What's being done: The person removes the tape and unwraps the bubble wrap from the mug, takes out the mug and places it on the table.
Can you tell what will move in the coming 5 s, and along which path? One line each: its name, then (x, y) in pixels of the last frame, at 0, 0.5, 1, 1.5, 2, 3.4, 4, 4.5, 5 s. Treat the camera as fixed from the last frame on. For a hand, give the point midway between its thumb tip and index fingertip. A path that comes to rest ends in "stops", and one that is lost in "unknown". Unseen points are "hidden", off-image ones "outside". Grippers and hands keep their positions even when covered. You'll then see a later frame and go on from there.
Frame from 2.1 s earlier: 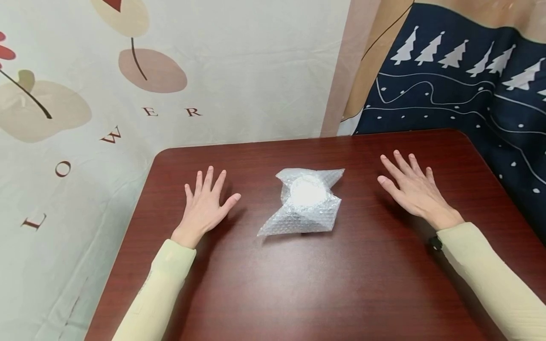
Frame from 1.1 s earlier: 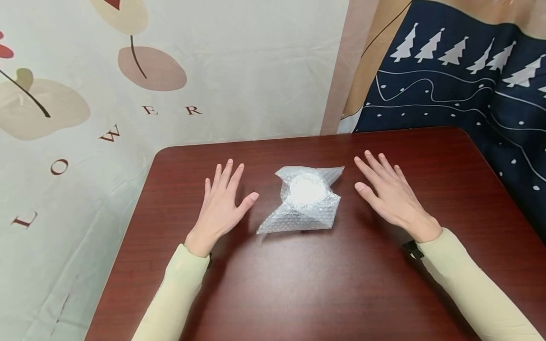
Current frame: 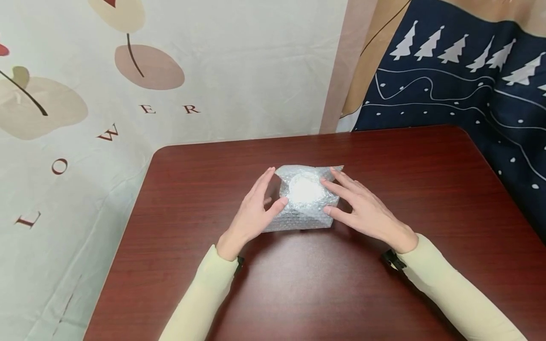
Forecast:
left hand: (272, 182) (274, 182) (274, 183) (288, 196) (288, 201) stops
right hand: (316, 196) (315, 196) (314, 191) (314, 191) (314, 201) (305, 217) stops

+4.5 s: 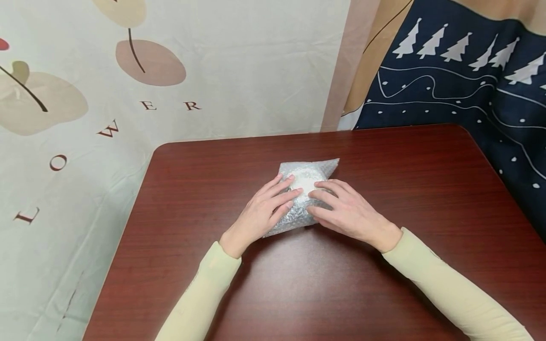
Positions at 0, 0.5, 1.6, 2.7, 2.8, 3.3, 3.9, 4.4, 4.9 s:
small strip of clear tape: hidden hidden hidden hidden hidden (313, 190) (315, 185) (314, 182) (318, 179)
right hand: (306, 214) (308, 216) (308, 210) (310, 198) (310, 198) (309, 194) (311, 190) (311, 187) (316, 178)

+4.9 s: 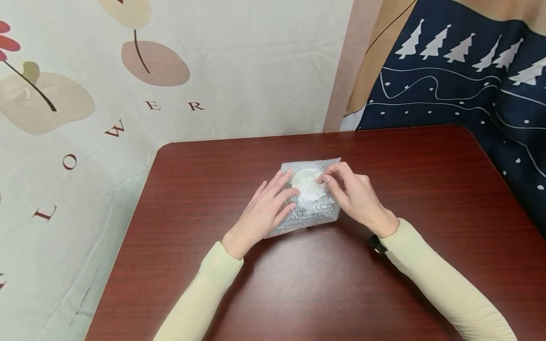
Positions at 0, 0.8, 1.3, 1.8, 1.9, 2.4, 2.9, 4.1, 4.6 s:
clear bubble wrap sheet: (309, 195) (310, 193) (311, 192) (311, 190) (311, 190) (310, 187) stops
small strip of clear tape: (319, 179) (326, 159) (326, 145) hidden hidden hidden hidden (301, 109) (301, 109)
right hand: (317, 178) (322, 162) (324, 150) (318, 152) (318, 151) (316, 140) (313, 133) (318, 172) (315, 188)

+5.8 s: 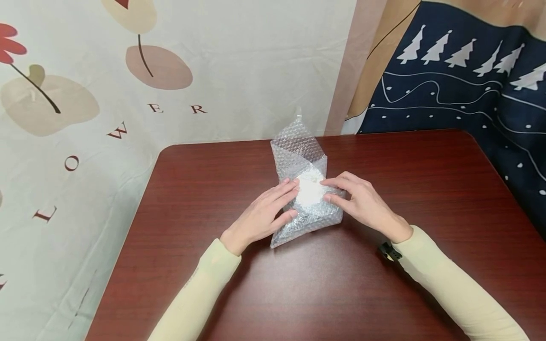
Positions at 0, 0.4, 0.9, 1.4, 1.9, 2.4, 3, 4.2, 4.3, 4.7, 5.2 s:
clear bubble wrap sheet: (307, 188) (307, 187) (307, 188) (308, 190) (308, 192) (308, 195) (308, 199) (310, 206) stops
right hand: (316, 193) (321, 194) (328, 199) (334, 208) (339, 225) (339, 239) (337, 249) (344, 193) (341, 191) (327, 188) (320, 187)

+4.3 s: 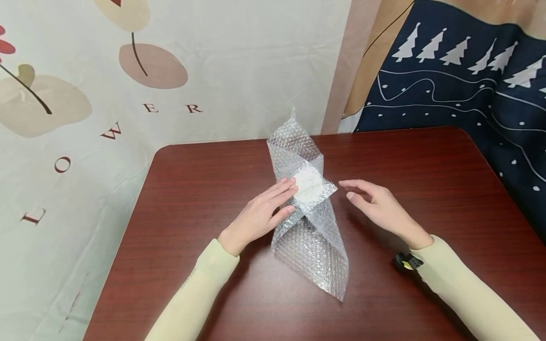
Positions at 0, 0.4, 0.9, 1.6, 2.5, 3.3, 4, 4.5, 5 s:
clear bubble wrap sheet: (306, 206) (306, 206) (306, 206) (306, 207) (306, 207) (304, 210) (301, 211) (297, 211) (292, 211)
right hand: (337, 190) (323, 187) (316, 186) (313, 186) stops

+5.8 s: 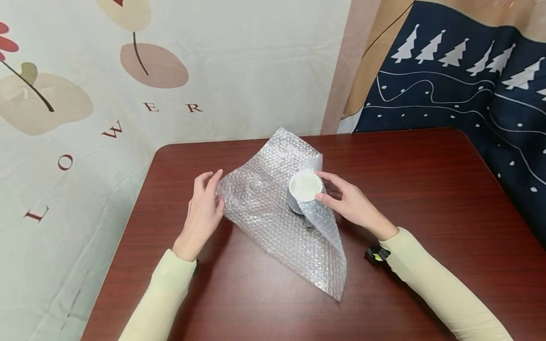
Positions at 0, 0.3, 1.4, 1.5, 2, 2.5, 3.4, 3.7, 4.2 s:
left hand: (212, 183) (213, 191) (219, 202) (222, 198) (256, 193) (277, 192) (290, 191) stops

